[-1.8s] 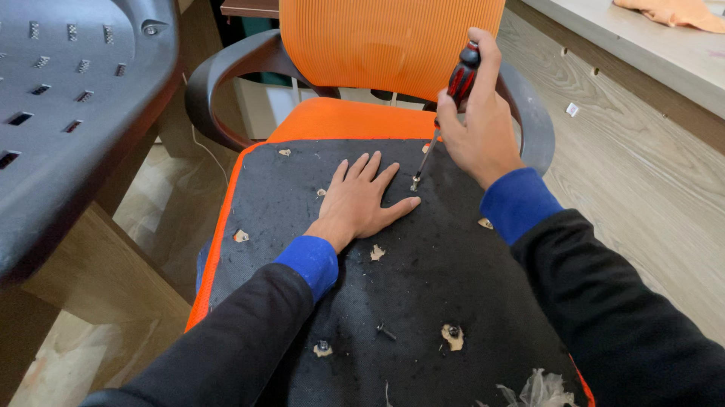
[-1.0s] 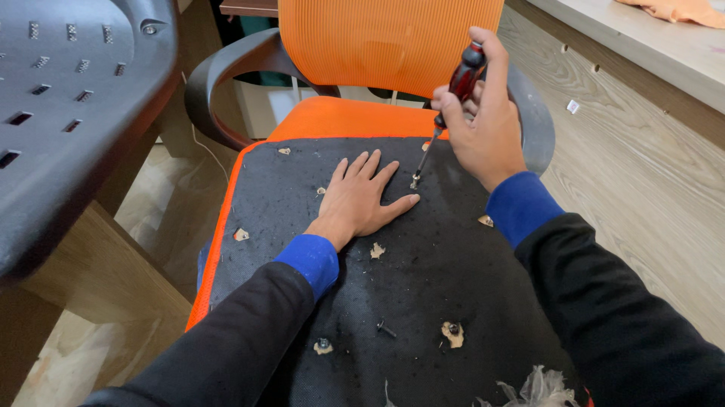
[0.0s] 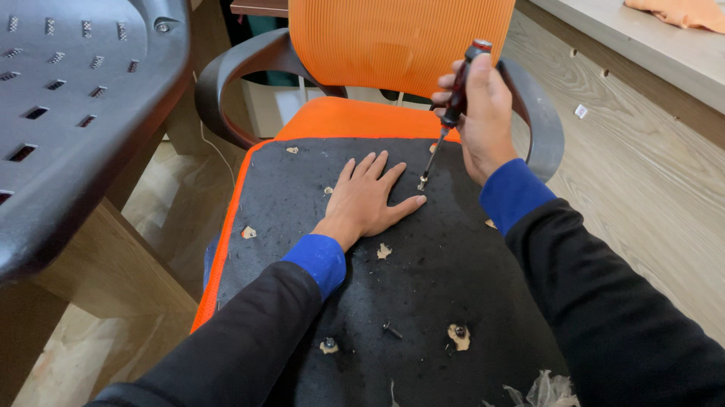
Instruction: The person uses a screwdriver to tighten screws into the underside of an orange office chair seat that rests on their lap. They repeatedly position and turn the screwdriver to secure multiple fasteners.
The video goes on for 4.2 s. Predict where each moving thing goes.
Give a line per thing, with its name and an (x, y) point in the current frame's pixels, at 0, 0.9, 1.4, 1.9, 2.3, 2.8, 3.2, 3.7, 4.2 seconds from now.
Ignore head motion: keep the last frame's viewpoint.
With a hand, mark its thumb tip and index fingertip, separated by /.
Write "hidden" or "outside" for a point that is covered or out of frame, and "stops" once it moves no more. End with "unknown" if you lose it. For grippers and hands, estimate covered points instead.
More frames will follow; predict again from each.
right hand: (487, 59)/(459, 71) (489, 64)/(460, 77) (511, 68)/(464, 85) (478, 69)/(462, 75) (470, 69)/(453, 76) (475, 70)/(452, 73) (482, 69)/(459, 75) (497, 70)/(458, 77) (493, 69)/(452, 78)

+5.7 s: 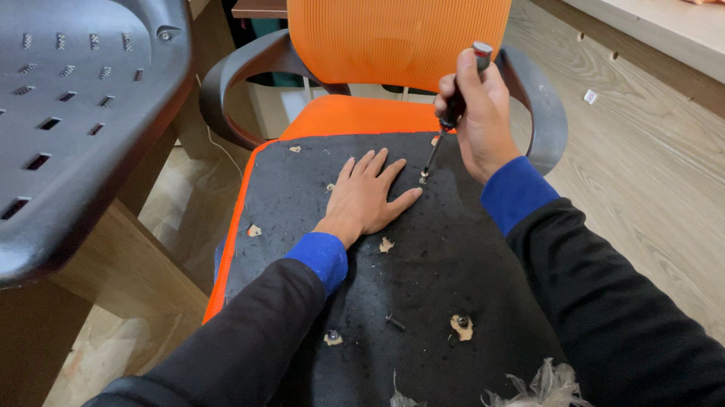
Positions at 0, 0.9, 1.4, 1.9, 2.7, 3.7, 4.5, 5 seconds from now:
right hand: (481, 51)/(456, 65) (502, 51)/(459, 62) (499, 57)/(466, 71) (505, 52)/(472, 67) (519, 51)/(475, 67) stops

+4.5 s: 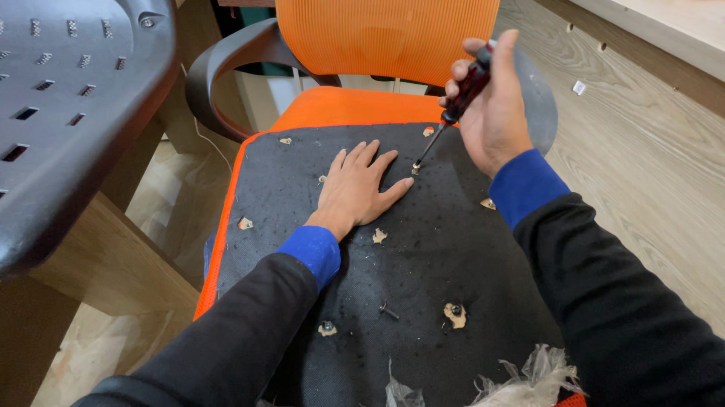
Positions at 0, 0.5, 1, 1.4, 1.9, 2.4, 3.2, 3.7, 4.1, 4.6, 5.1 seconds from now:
red and black screwdriver: (460, 99) (456, 99) (454, 99) (455, 100) (451, 102) (455, 102) (443, 98) (445, 99) (445, 103) (449, 102) (454, 100)
right hand: (515, 37)/(468, 48) (515, 37)/(467, 51) (508, 40)/(466, 56) (509, 43)/(466, 54) (499, 43)/(460, 59) (481, 48)/(462, 57) (479, 40)/(449, 49) (474, 38)/(453, 55) (464, 46)/(449, 58) (480, 36)/(454, 48) (497, 36)/(460, 50)

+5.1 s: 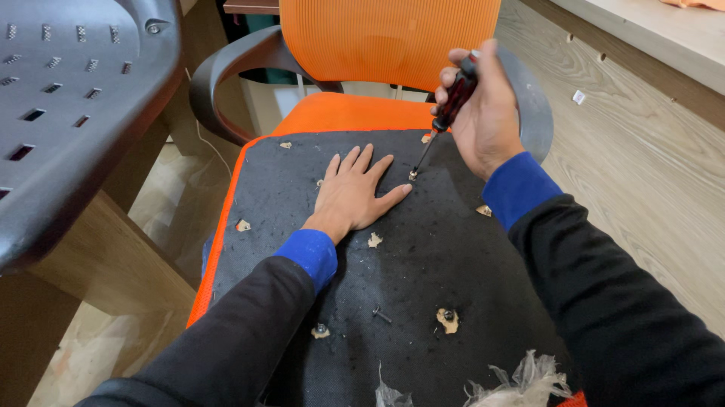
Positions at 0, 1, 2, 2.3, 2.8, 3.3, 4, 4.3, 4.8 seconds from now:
left hand: (408, 189)/(388, 155) (409, 190)/(389, 154) (399, 156)/(393, 139) (404, 153)/(391, 128) (421, 151)/(400, 128) (415, 163)/(417, 143) (411, 184)/(402, 169) (414, 186)/(405, 172) (419, 175)/(404, 172)
right hand: (490, 45)/(455, 58) (500, 47)/(462, 50) (463, 53)/(457, 51) (478, 47)/(450, 47) (474, 56)/(449, 57) (470, 61)/(467, 34) (449, 77)/(465, 36) (435, 72)/(452, 32) (436, 87)/(453, 30)

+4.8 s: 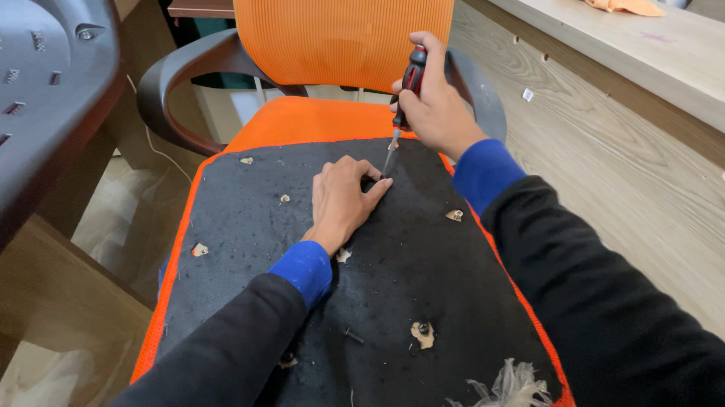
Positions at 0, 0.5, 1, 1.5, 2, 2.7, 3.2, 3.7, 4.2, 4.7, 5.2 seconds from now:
left hand: (390, 181)/(375, 178) (387, 181)/(378, 177) (387, 183)/(379, 177) (385, 184)/(378, 176) (385, 183)/(378, 176) (384, 184)/(378, 176) (383, 185)/(377, 178) (384, 186)/(378, 179) (405, 203)/(374, 161) (405, 204)/(377, 163) (404, 203)/(380, 165)
right hand: (401, 93)/(414, 36) (385, 97)/(405, 39) (386, 96)/(405, 35) (405, 101)/(432, 39) (403, 112)/(423, 40) (398, 110)/(412, 39) (401, 111)/(422, 43) (388, 108)/(405, 39) (391, 112)/(411, 37) (395, 114)/(418, 42) (398, 110)/(425, 37)

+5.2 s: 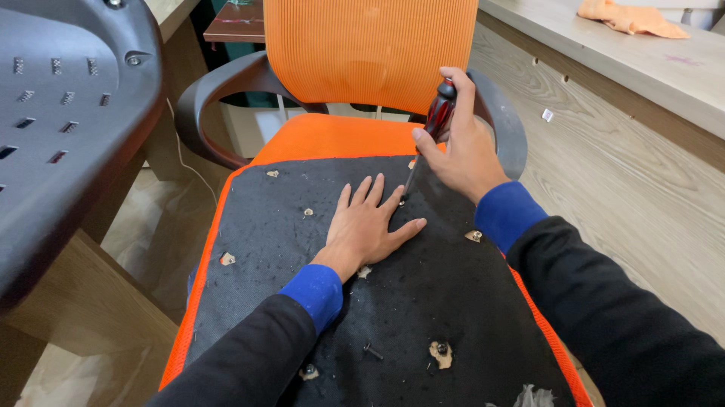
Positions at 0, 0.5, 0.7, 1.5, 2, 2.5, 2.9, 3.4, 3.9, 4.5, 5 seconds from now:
left hand: (423, 224)/(398, 185) (421, 224)/(398, 184) (421, 224)/(398, 184) (410, 213)/(372, 179) (409, 213)/(373, 180) (409, 214)/(373, 180) (409, 213)/(373, 180) (409, 213)/(374, 180) (408, 213)/(374, 180) (407, 213)/(374, 180) (398, 210)/(396, 191)

